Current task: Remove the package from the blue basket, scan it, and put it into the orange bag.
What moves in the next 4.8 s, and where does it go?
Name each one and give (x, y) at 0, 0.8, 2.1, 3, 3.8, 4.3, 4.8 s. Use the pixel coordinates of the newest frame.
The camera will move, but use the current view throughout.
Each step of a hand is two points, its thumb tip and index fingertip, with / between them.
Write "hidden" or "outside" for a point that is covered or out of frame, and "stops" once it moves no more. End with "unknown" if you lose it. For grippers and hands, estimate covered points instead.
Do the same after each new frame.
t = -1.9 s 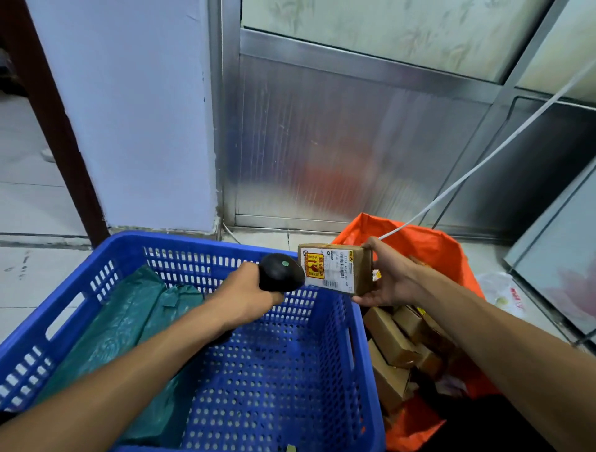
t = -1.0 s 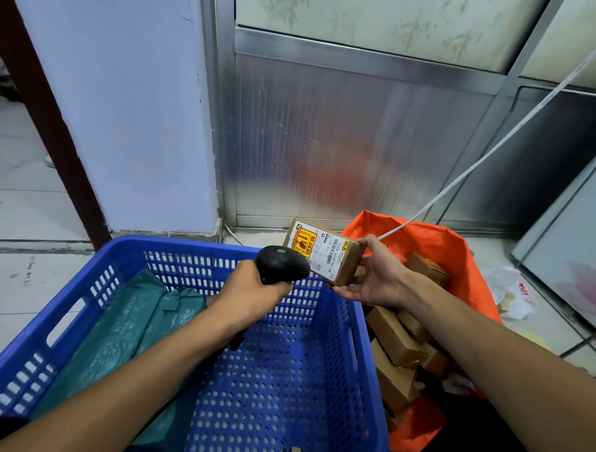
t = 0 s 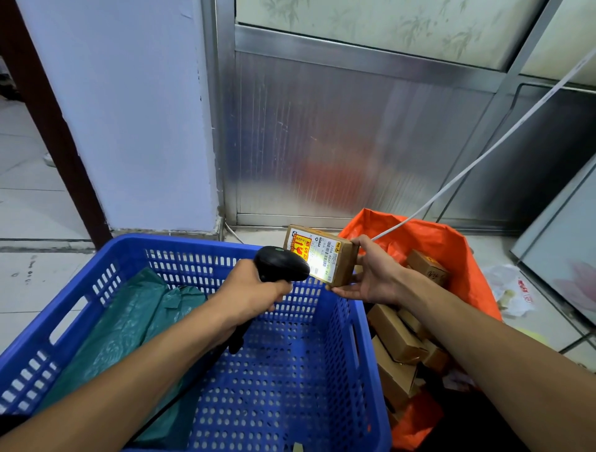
black barcode scanner: (279, 266) (277, 263) (276, 259) (289, 276) (278, 258) (251, 244) (259, 250)
small cardboard box with white label and yellow sticker: (319, 255) (328, 260) (324, 269) (329, 280) (339, 263) (413, 267) (429, 273)
left hand: (286, 286)/(286, 285) (286, 287)/(285, 287) (282, 283)/(284, 277) (278, 286)/(270, 288) (277, 280)/(268, 281) (270, 263)/(266, 263) (277, 267)/(273, 269)
right hand: (346, 246)/(333, 261) (352, 246)/(340, 263) (336, 253)/(329, 263) (342, 260)/(335, 279) (364, 248)/(357, 266) (442, 255)/(425, 269) (441, 268)/(451, 286)

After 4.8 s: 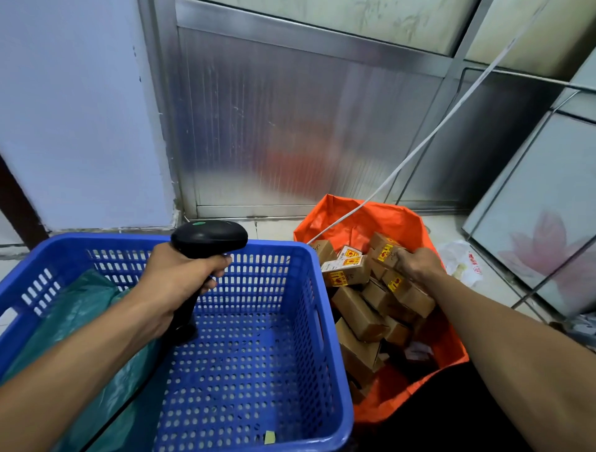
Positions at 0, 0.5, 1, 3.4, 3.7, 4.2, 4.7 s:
black barcode scanner: (208, 240) (210, 243) (219, 253) (170, 206) (167, 207) (185, 217) (172, 229)
small cardboard box with white label and yellow sticker: (388, 253) (382, 264) stops
brown cardboard box with white label: hidden hidden hidden (218, 327) (211, 320) (266, 291) (220, 321)
left hand: (229, 257)/(225, 260) (230, 261)/(226, 265) (235, 274)/(232, 274) (178, 232)/(177, 230) (174, 234)/(176, 231) (192, 245)/(192, 238) (178, 258)/(180, 254)
right hand: (398, 247)/(407, 263) (381, 278)/(387, 272) (340, 268)/(343, 272) (211, 307)/(225, 297) (231, 298)/(236, 285) (289, 253)/(278, 256) (253, 287)/(245, 297)

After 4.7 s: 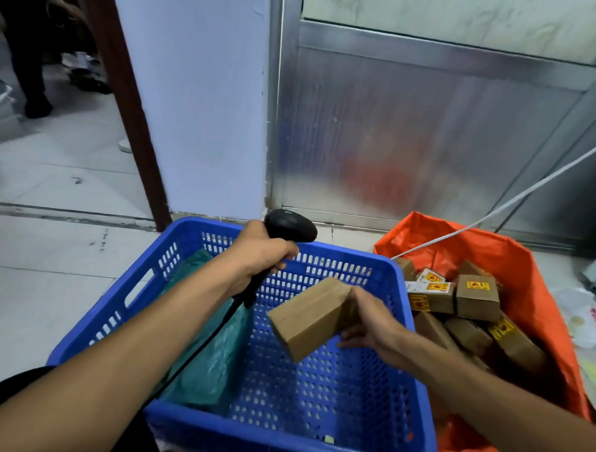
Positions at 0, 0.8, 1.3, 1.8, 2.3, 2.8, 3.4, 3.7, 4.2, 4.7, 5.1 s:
black barcode scanner: (289, 227) (251, 211) (251, 213) (272, 215) (314, 227) (325, 246) (326, 259) (323, 261) (324, 266) (323, 264) (321, 260)
brown cardboard box with white label: (311, 318) (209, 343) (211, 346) (307, 268) (368, 237) (385, 245) (387, 247) (403, 248) (466, 291) (468, 312) (444, 303)
left hand: (291, 253)/(290, 250) (255, 237)/(256, 235) (253, 239)/(252, 233) (277, 236)/(269, 236) (326, 243)/(320, 231) (336, 267)/(327, 263) (331, 283)/(331, 273) (329, 285)/(329, 271) (330, 295)/(330, 283) (330, 291)/(328, 280) (327, 285)/(327, 276)
right hand: (346, 292)/(335, 300) (223, 346)/(248, 316) (224, 372)/(230, 316) (318, 295)/(322, 250) (379, 226)/(371, 243) (398, 232)/(386, 249) (401, 233)/(389, 248) (416, 235)/(412, 251) (468, 280)/(470, 288) (443, 309)/(450, 292) (440, 325)/(449, 299)

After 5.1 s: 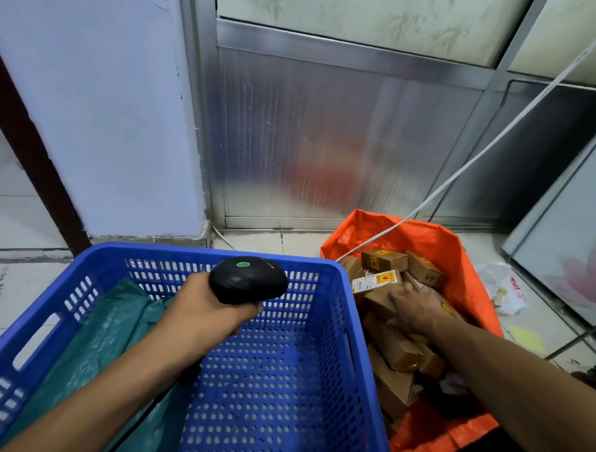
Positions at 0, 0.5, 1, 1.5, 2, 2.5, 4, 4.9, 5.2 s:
black barcode scanner: (247, 281) (245, 276) (188, 249) (194, 247) (207, 248) (214, 248) (235, 281) (239, 283) (244, 285)
brown cardboard box with white label: (386, 300) (389, 297) (370, 291) stops
green plastic mailer package: (154, 387) (154, 387) (154, 387) (139, 379) (160, 383) (182, 391) (324, 309) (392, 297) (410, 292)
small cardboard box with white label and yellow sticker: (376, 282) (367, 269) stops
left hand: (257, 308)/(255, 298) (256, 301)/(255, 291) (193, 277)/(191, 274) (195, 276)/(191, 271) (209, 275)/(205, 266) (215, 277)/(212, 267) (234, 307)/(224, 304) (239, 312)/(235, 301) (244, 312)/(236, 306)
right hand: (386, 322)/(392, 293) (393, 304)/(398, 287) (295, 303)/(298, 270) (99, 449)/(118, 391) (116, 421)/(190, 364) (175, 406)/(251, 361) (329, 302)/(336, 267) (432, 227)/(407, 240) (441, 265)/(424, 272)

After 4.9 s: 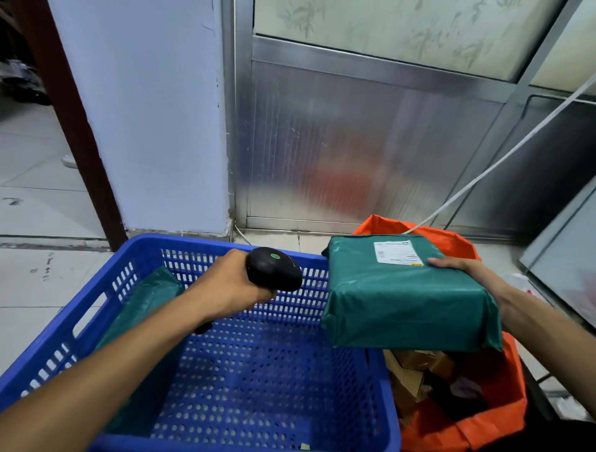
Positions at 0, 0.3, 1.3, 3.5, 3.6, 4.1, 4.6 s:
black barcode scanner: (273, 270) (277, 272) (269, 279) (252, 242) (252, 241) (255, 240) (239, 234)
green plastic mailer package: (408, 292) (425, 286) (445, 301) (346, 305) stops
green plastic mailer package: (140, 340) (140, 340) (140, 340) hidden hidden hidden (181, 365)
left hand: (272, 295)/(269, 285) (277, 295)/(270, 289) (266, 301)/(262, 295) (243, 262)/(238, 249) (243, 262)/(237, 248) (246, 262)/(240, 246) (234, 257)/(229, 248)
right hand: (448, 231)/(424, 243) (454, 265)/(438, 272) (453, 287)/(473, 306) unknown

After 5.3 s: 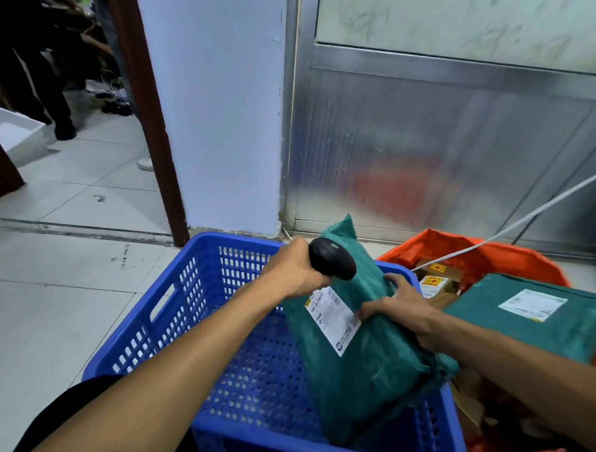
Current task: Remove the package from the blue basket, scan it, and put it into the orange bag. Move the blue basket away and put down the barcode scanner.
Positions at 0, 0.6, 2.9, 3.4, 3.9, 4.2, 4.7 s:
black barcode scanner: (331, 259) (341, 266) (329, 262) (313, 271) (296, 281) (284, 287) (201, 331)
blue plastic basket: (279, 349) (279, 349) (279, 349) (279, 349) (279, 349) (279, 349) (296, 365)
green plastic mailer package: (363, 336) (409, 319) (515, 315) (499, 301) (480, 285) (467, 275) (467, 275)
left hand: (333, 282)/(325, 271) (336, 285)/(330, 282) (349, 285)/(326, 284) unknown
right hand: (356, 320)/(376, 279) (415, 302)/(427, 273) (555, 266)/(549, 285) unknown

